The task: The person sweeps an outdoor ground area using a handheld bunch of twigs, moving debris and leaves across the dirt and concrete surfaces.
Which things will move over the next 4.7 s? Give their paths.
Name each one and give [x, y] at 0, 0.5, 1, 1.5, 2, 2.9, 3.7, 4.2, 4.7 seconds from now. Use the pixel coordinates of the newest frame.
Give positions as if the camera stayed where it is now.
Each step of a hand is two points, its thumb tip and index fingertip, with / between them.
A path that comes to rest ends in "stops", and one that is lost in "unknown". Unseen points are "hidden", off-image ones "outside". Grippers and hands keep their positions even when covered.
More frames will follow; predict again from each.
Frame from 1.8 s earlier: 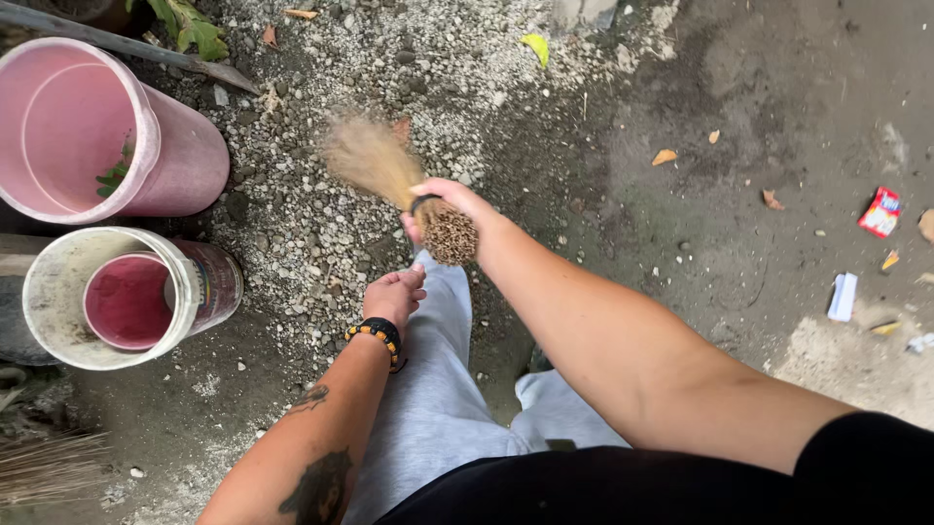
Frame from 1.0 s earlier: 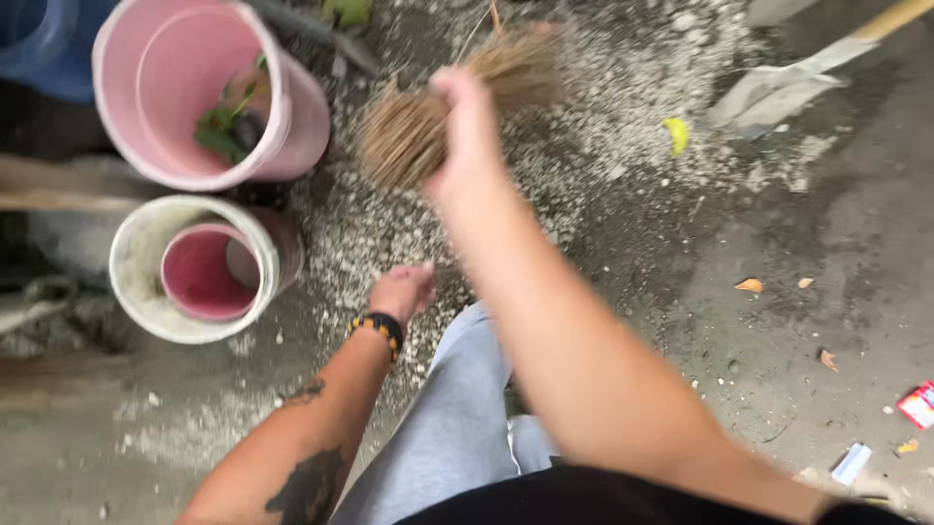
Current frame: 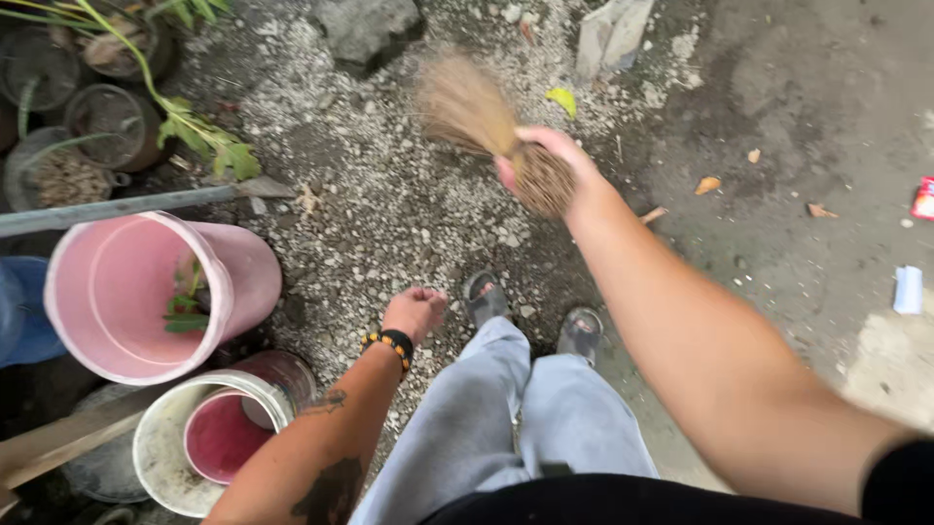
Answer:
twig broom: [493, 134] [559, 157] [676, 315] outside outside outside outside outside outside
yellow-green leaf: [562, 99] [915, 257] [836, 260] stops
left hand: [444, 296]/[440, 303] [473, 295]/[469, 298] [549, 305]/[546, 306] [697, 291]/[691, 291] [878, 249]/[876, 248] outside outside outside outside
right hand: [522, 125]/[507, 138] [597, 157]/[572, 176] [718, 362]/[691, 360] outside outside outside outside outside outside

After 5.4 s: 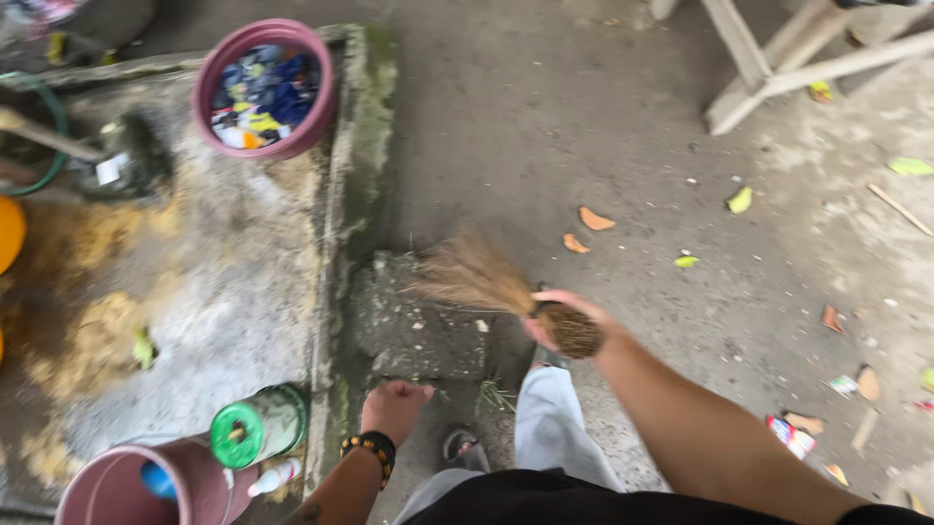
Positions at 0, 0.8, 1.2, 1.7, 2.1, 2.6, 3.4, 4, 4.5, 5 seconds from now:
twig broom: [511, 296] [835, 314] [757, 503] outside [868, 423] outside outside outside outside outside
left hand: [428, 387]/[420, 400] [680, 249]/[661, 251] [745, 228]/[725, 227] [821, 104]/[802, 102] [888, 149]/[867, 149] outside outside outside outside outside
right hand: [543, 295]/[532, 317] [821, 340]/[805, 351] [786, 456]/[753, 458] outside/[924, 152] [850, 388]/[821, 382] outside outside outside outside outside

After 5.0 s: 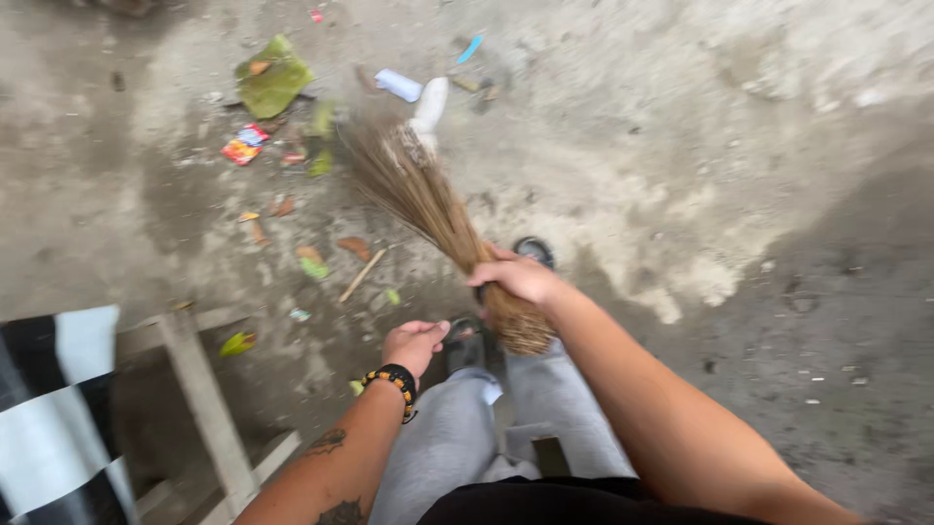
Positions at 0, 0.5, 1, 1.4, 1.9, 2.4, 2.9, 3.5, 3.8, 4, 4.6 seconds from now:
twig broom: [450, 230] [441, 176] [483, 48] [166, 101] [209, 15] outside outside outside outside outside outside
white plastic scoop: [422, 128] [353, 119] [192, 255] stops
white folded paper: [397, 85] [397, 85] [397, 85] [206, 45] [118, 64] [42, 82] stops
large green leaf: [273, 79] [273, 79] [273, 79] [59, 7] [72, 106] stops
left hand: [448, 323]/[445, 330] [423, 257]/[424, 267] [354, 201]/[358, 211] [248, 202]/[250, 210] [213, 133]/[223, 145] [205, 13]/[212, 30] outside outside outside outside outside
right hand: [477, 278]/[474, 258] [441, 219]/[439, 209] [469, 92]/[484, 89] [167, 130]/[187, 137] [196, 41]/[211, 57] outside outside outside outside outside outside

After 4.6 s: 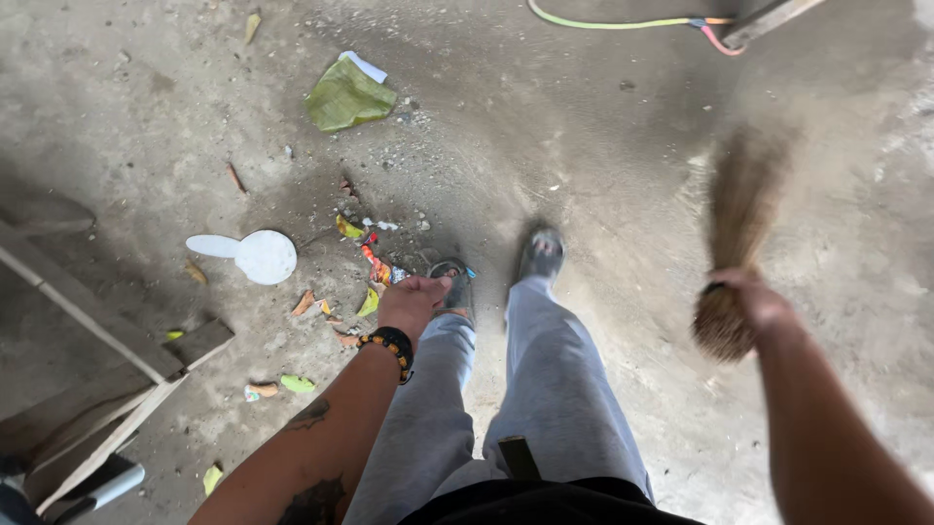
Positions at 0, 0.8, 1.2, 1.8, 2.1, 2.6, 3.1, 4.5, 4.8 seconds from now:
twig broom: [737, 248] [856, 194] [557, 31] outside outside outside [668, 142] [599, 237] [601, 377]
left hand: [447, 280]/[443, 288] [597, 175]/[588, 184] [552, 145]/[544, 157] [448, 75]/[451, 91] [433, 119]/[439, 133] [578, 87]/[585, 101] [650, 199]/[661, 205] [663, 372]/[671, 368] [660, 392]/[668, 387]
right hand: [710, 277]/[715, 282] [835, 206]/[824, 225] [549, 55]/[545, 66] outside outside outside [708, 98]/[680, 128] [634, 214]/[620, 197] [653, 379]/[583, 344]

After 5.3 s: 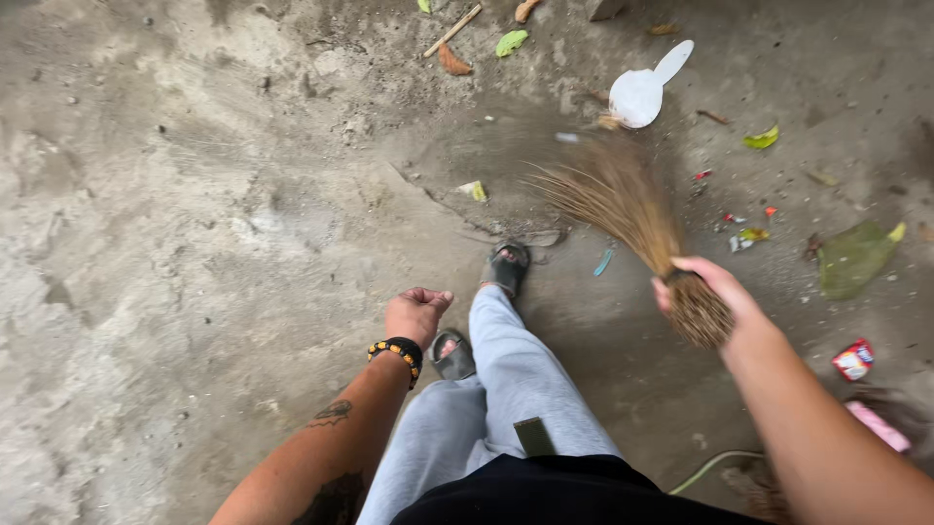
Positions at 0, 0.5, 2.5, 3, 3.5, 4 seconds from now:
twig broom: [649, 241] [378, 85] outside outside [679, 16] outside
left hand: [448, 294]/[441, 304] [425, 216]/[415, 228] [309, 69]/[301, 82] [325, 57]/[315, 71] [477, 37]/[462, 46] [688, 41]/[662, 49]
right hand: [669, 255]/[655, 277] [384, 86]/[378, 112] outside outside [701, 32]/[671, 55] outside

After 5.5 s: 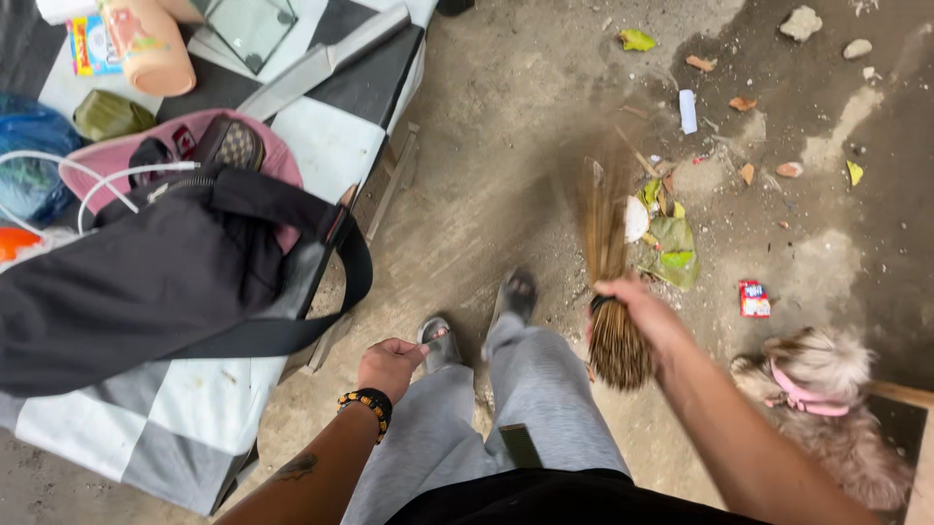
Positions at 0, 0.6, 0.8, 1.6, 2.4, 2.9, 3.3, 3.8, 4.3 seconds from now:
twig broom: [611, 270] [753, 66] [677, 20] [719, 115] [629, 14] outside [579, 309] [640, 158] [583, 276]
small blue plastic strip: [538, 450] [538, 450] [538, 450] [538, 450] [538, 450] [538, 450] [538, 450] [715, 265] [757, 223]
left hand: [428, 347]/[419, 353] [519, 158]/[505, 157] [574, 107]/[559, 117] outside outside outside [629, 53]/[630, 52] [632, 83]/[632, 78] [680, 136]/[678, 131]
right hand: [604, 291]/[607, 290] [742, 83]/[737, 95] [702, 33]/[679, 57] [706, 79]/[684, 110] outside/[596, 2] outside [567, 267]/[545, 272] [613, 111]/[615, 161] [584, 236]/[565, 243]

